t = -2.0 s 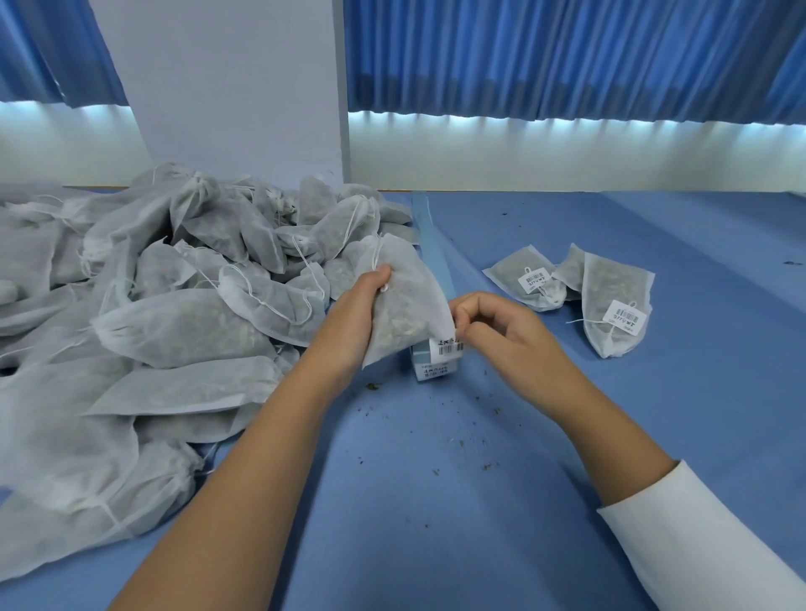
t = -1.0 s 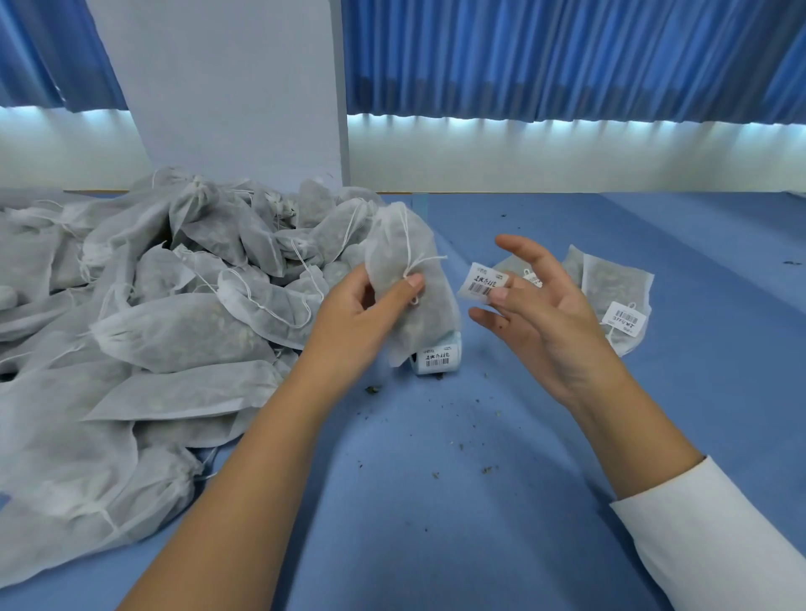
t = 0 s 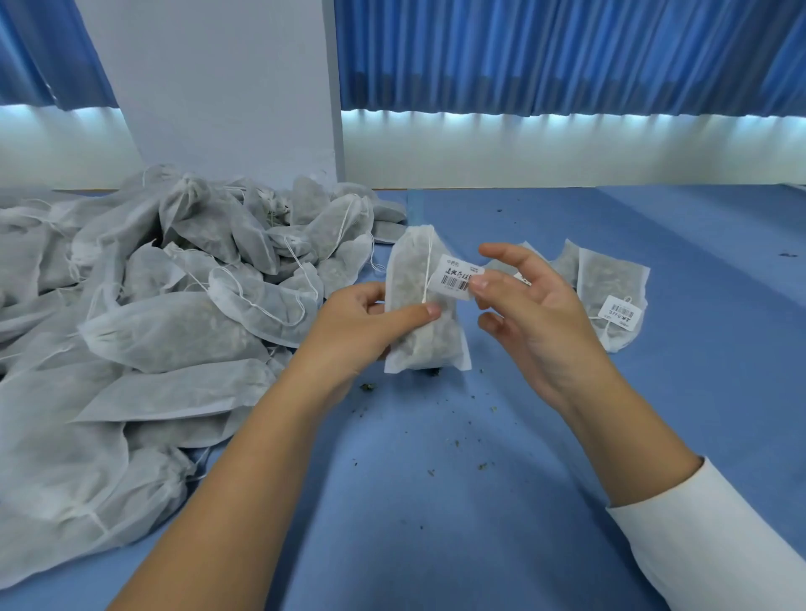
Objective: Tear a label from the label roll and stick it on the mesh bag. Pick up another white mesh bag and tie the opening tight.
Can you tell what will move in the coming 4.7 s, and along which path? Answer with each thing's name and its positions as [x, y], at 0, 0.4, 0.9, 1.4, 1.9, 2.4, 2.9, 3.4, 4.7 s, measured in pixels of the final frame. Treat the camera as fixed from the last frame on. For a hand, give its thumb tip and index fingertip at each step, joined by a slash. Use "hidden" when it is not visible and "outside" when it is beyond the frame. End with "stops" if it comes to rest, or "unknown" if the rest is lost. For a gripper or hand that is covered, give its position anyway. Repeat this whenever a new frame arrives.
white mesh bag: [424, 300] [435, 309] [439, 322] [444, 318] [443, 319] [403, 308] [550, 233] [543, 235] [543, 235]
white mesh bag: [263, 306] [263, 306] [263, 306] [263, 306] [263, 306] [263, 306] [240, 294] [266, 296] [368, 386]
white barcode label: [456, 278] [444, 294] [447, 305] [447, 292] [441, 293] [397, 281] hidden hidden hidden
left hand: [435, 310]/[427, 299] [446, 323]/[438, 301] [443, 280]/[429, 319] [422, 272]/[441, 296] [421, 270]/[433, 309] [370, 265]/[396, 308] [319, 303]/[321, 283] [285, 336]/[294, 325] [422, 312]/[426, 312]
right hand: [467, 281]/[475, 250] [456, 289]/[471, 270] [450, 291]/[478, 283] [462, 274]/[446, 289] [452, 279]/[438, 294] [425, 316]/[448, 288] [503, 280]/[502, 250] [470, 305]/[461, 297] [432, 319]/[422, 313]

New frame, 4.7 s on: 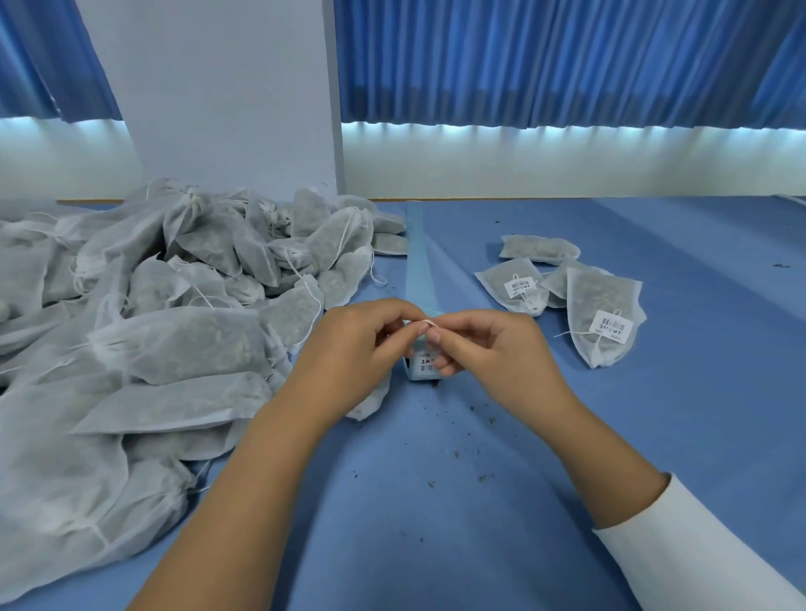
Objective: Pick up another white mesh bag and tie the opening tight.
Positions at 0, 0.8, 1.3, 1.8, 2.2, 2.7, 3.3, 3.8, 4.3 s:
white mesh bag: [369, 398] [393, 367] [404, 387] [387, 420] stops
left hand: [421, 324]/[426, 324] [425, 320]/[431, 336] [443, 320]/[459, 306] [446, 366]/[451, 377] [420, 319]/[439, 340] [425, 327]/[441, 339] [429, 333]/[422, 344] [422, 334]/[413, 355] [423, 332]/[421, 363]
right hand: [431, 331]/[422, 325] [451, 324]/[438, 278] [439, 315]/[434, 307] [438, 330]/[432, 329] [443, 319]/[453, 300] [431, 335]/[444, 323] [435, 343]/[446, 323] [420, 346]/[418, 347] [422, 354]/[429, 340]

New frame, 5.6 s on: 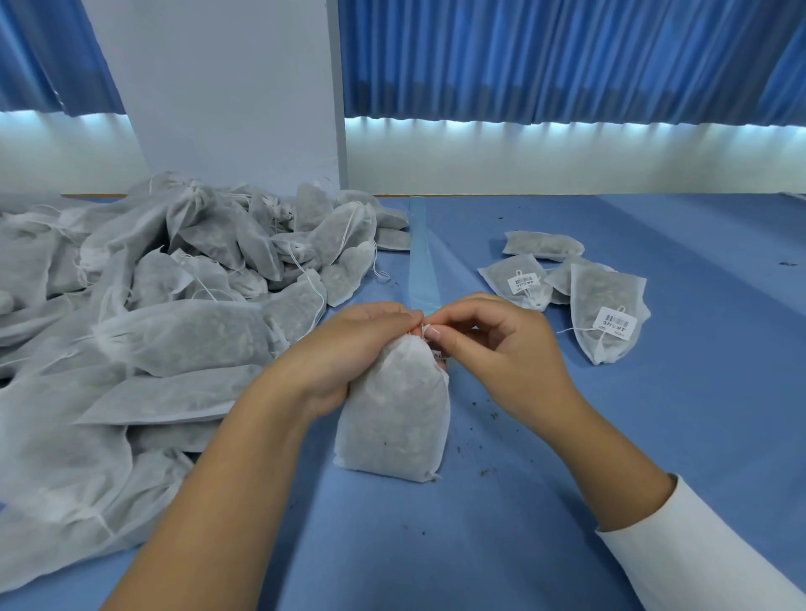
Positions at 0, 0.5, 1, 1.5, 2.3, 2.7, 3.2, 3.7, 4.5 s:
white mesh bag: [395, 413] [396, 415] [397, 418] [417, 451] [420, 438] [390, 397] [370, 367] [375, 357] [400, 306]
left hand: [423, 319]/[423, 339] [414, 339]/[429, 352] [423, 311]/[430, 322] [447, 328]/[469, 336] [451, 305]/[462, 319] [342, 281]/[366, 292] unknown
right hand: [429, 333]/[425, 326] [439, 317]/[437, 313] [450, 306]/[450, 305] [477, 292]/[473, 293] [499, 277]/[492, 272] [439, 319]/[436, 320] [381, 374]/[377, 374] [395, 352]/[396, 355] [457, 313]/[447, 295]

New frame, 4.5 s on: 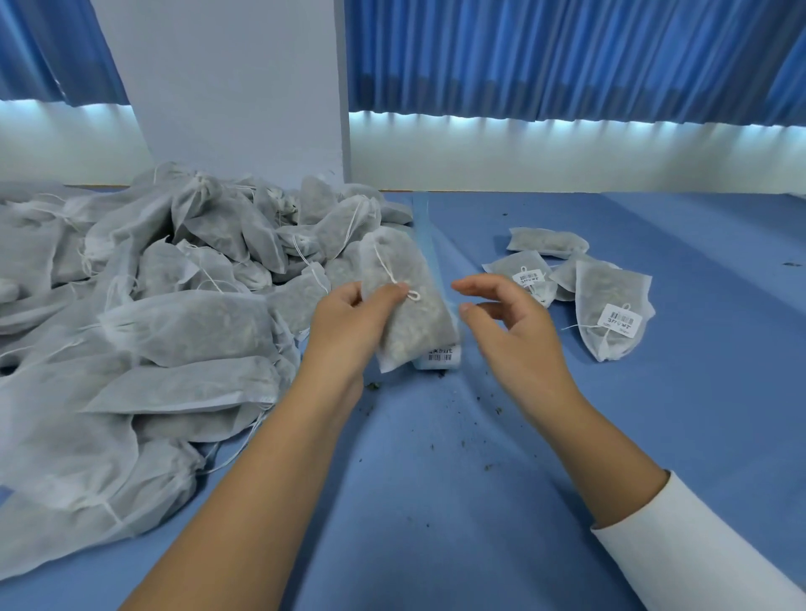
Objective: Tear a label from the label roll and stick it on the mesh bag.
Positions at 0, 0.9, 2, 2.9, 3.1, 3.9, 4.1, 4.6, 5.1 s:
white mesh bag: [405, 300] [405, 317] [408, 322] [415, 322] [409, 317] [409, 285] [418, 306] [438, 327] [444, 332]
white barcode label: [440, 355] [452, 329] [452, 328] [483, 285] [484, 278] [471, 278] [469, 278] [471, 273] [457, 307]
blue label roll: [440, 355] [453, 352] [454, 354] [464, 349] stops
left hand: [402, 287]/[399, 295] [388, 295]/[407, 301] [393, 298]/[408, 310] [395, 297]/[413, 308] [391, 293]/[409, 298] [398, 277]/[400, 270] [416, 305]/[406, 288] [448, 330]/[430, 305] [452, 331]/[436, 303]
right hand: [463, 307]/[454, 289] [445, 328]/[441, 314] [460, 320]/[451, 313] [488, 288]/[495, 284] [489, 285]/[496, 274] [477, 283]/[488, 241] [476, 285]/[487, 236] [480, 282]/[485, 241] [462, 301]/[471, 268]

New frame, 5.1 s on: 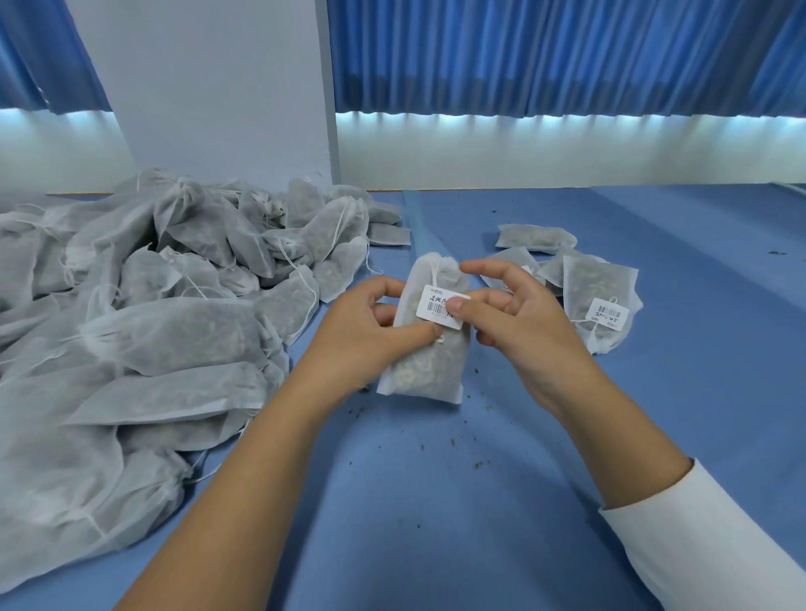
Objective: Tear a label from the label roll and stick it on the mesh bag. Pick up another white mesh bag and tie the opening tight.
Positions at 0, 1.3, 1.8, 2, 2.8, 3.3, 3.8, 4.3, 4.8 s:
white mesh bag: [429, 331] [438, 325] [418, 307] [408, 306] [487, 257] stops
white mesh bag: [288, 304] [288, 304] [288, 304] [288, 304] [290, 296] [325, 285] [376, 293] [397, 347] [373, 379]
white barcode label: [442, 306] [439, 301] [409, 281] [398, 281] [492, 247] stops
left hand: [438, 331]/[422, 303] [433, 295]/[431, 299] [402, 281]/[397, 283] [381, 271]/[387, 302] [320, 340]/[310, 329] [341, 298]/[321, 275] [349, 272]/[371, 257] [387, 286]/[411, 252] [414, 302]/[420, 306]
right hand: [447, 300]/[456, 267] [452, 287]/[441, 302] [447, 296]/[470, 281] [438, 322]/[456, 314] [465, 308]/[453, 293] [467, 307]/[460, 291] [433, 326]/[435, 265] [423, 332]/[446, 367] [436, 311]/[412, 329]

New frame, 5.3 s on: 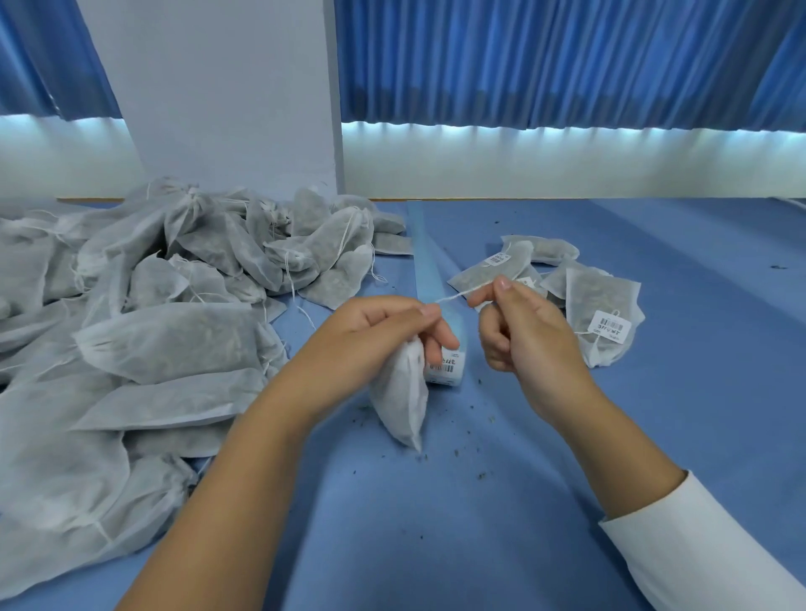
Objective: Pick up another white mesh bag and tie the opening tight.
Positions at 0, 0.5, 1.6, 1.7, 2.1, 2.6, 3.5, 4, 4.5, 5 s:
white mesh bag: [402, 391] [380, 405] [396, 403] [396, 403] [400, 406] [398, 408] [411, 409] [430, 406] [385, 430] [409, 444]
left hand: [438, 305]/[457, 346] [422, 322]/[450, 316] [425, 309]/[427, 344] [428, 312]/[431, 347] [431, 313]/[430, 334] [429, 317]/[428, 340] [428, 318]/[431, 341] [429, 334]/[443, 346] [436, 316]/[442, 332] [447, 320]/[466, 328]
right hand: [497, 282]/[472, 309] [444, 325]/[444, 360] [437, 330]/[457, 310] [435, 333]/[455, 313] [442, 335]/[445, 327] [433, 344]/[427, 344] [434, 337]/[430, 328] [444, 324]/[440, 322] [454, 313]/[453, 311] [478, 291]/[475, 290]

